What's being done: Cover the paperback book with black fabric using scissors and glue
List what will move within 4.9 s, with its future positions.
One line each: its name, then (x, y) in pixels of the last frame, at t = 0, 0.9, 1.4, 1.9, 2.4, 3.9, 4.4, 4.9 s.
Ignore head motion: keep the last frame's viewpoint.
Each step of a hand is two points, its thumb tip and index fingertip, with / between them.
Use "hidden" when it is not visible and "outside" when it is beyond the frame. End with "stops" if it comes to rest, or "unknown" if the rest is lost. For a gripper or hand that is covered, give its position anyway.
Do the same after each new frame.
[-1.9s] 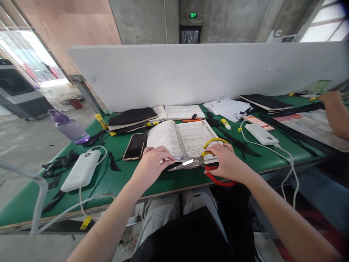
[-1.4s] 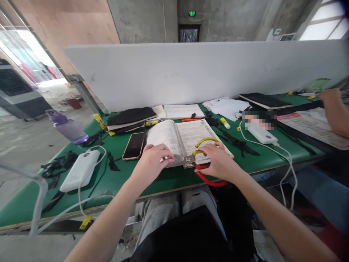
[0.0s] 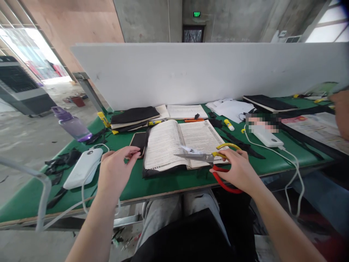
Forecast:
scissors with red and yellow handles: (212, 158) (248, 163) (244, 163) (238, 161) (245, 163) (258, 171) stops
paperback book with black fabric cover: (182, 144) (184, 144) (181, 144) (178, 144) (173, 150) stops
left hand: (138, 153)/(138, 151) (149, 162)/(144, 151) (137, 161)/(129, 151) (135, 166)/(127, 154) (124, 172)/(100, 161) (223, 162)/(219, 156) (213, 150)/(210, 137) (180, 133)/(171, 125)
right hand: (213, 168)/(217, 154) (243, 170)/(250, 168) (240, 172)/(247, 166) (235, 170)/(243, 168) (240, 170)/(250, 169) (250, 175)/(258, 173) (248, 177)/(256, 174) (247, 179)/(255, 175)

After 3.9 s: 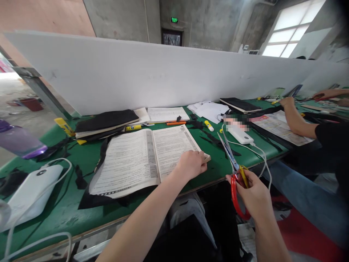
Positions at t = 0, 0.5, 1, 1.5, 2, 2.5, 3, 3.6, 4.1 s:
scissors with red and yellow handles: (236, 170) (235, 170) (234, 170) (230, 170) (224, 168) (218, 166) (198, 157) (192, 157) (186, 153)
paperback book with black fabric cover: (153, 158) (153, 158) (152, 159) (145, 157) (143, 162) (143, 162) (146, 161) (143, 164) (141, 163)
left hand: (205, 164)/(201, 159) (195, 153)/(191, 139) (159, 139)/(148, 131) (105, 167)/(97, 163) (75, 208)/(70, 198) (81, 200)/(72, 188) (102, 197)/(91, 182) (103, 204)/(103, 184) (109, 198)/(114, 176)
right hand: (229, 175)/(236, 171) (228, 176)/(235, 172) (227, 179)/(233, 174) (223, 177)/(231, 175) (218, 176)/(226, 172) (213, 177)/(220, 172) (195, 168)/(204, 163) (192, 165)/(199, 159) (188, 149)/(191, 149)

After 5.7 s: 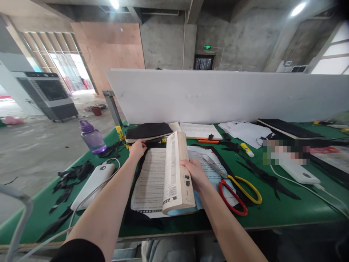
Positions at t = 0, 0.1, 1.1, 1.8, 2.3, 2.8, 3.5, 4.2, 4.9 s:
scissors with red and yellow handles: (226, 177) (226, 177) (226, 177) (226, 177) (228, 180) (236, 177) (314, 198) (293, 218) (257, 213)
right hand: (179, 162)/(179, 166) (179, 162)/(178, 166) (156, 166)/(160, 168) (195, 177)/(192, 172) (235, 197)/(242, 188) (245, 187)/(247, 186) (304, 211)/(305, 193) (297, 241)/(302, 212) (273, 233)/(268, 206)

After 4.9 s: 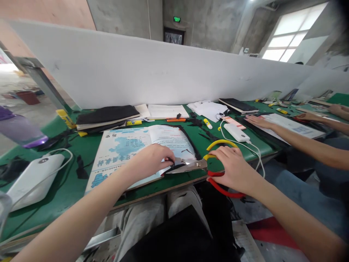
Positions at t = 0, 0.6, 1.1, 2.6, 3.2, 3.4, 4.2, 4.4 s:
scissors with red and yellow handles: (204, 164) (195, 163) (193, 165) hidden (233, 163) (232, 161) (225, 156) (225, 157)
left hand: (174, 162)/(174, 165) (173, 162)/(174, 165) (171, 161)/(173, 165) (193, 172)/(193, 164) (188, 169)/(188, 168) (185, 166)/(188, 164) (181, 169)/(191, 163) (181, 169)/(190, 164)
right hand: (212, 174)/(210, 157) (201, 173)/(199, 155) (199, 173)/(199, 157) unknown

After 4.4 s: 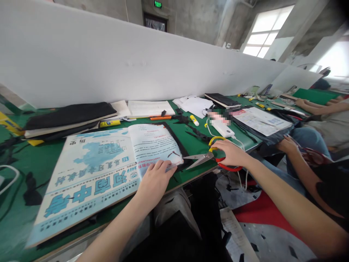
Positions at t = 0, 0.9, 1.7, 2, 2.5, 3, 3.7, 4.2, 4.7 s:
scissors with red and yellow handles: (212, 156) (209, 156) (208, 156) (208, 156) (209, 156) (209, 156) (212, 145) (222, 139) (217, 155)
right hand: (219, 160)/(210, 149) (217, 158)/(209, 152) (217, 157)/(209, 152) (217, 157)/(210, 153) (217, 157)/(212, 154) (216, 156)/(212, 154) (213, 151)/(211, 146) (216, 149)/(218, 134) (224, 158)/(216, 149)

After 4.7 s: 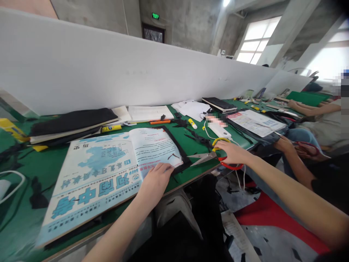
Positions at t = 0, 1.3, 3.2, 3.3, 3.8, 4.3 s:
scissors with red and yellow handles: (215, 156) (208, 155) hidden (212, 120) (192, 126) hidden
left hand: (167, 174)/(175, 169) (168, 175)/(174, 169) (169, 175)/(174, 169) (168, 175)/(174, 169) (155, 177)/(157, 166) (158, 181)/(157, 169)

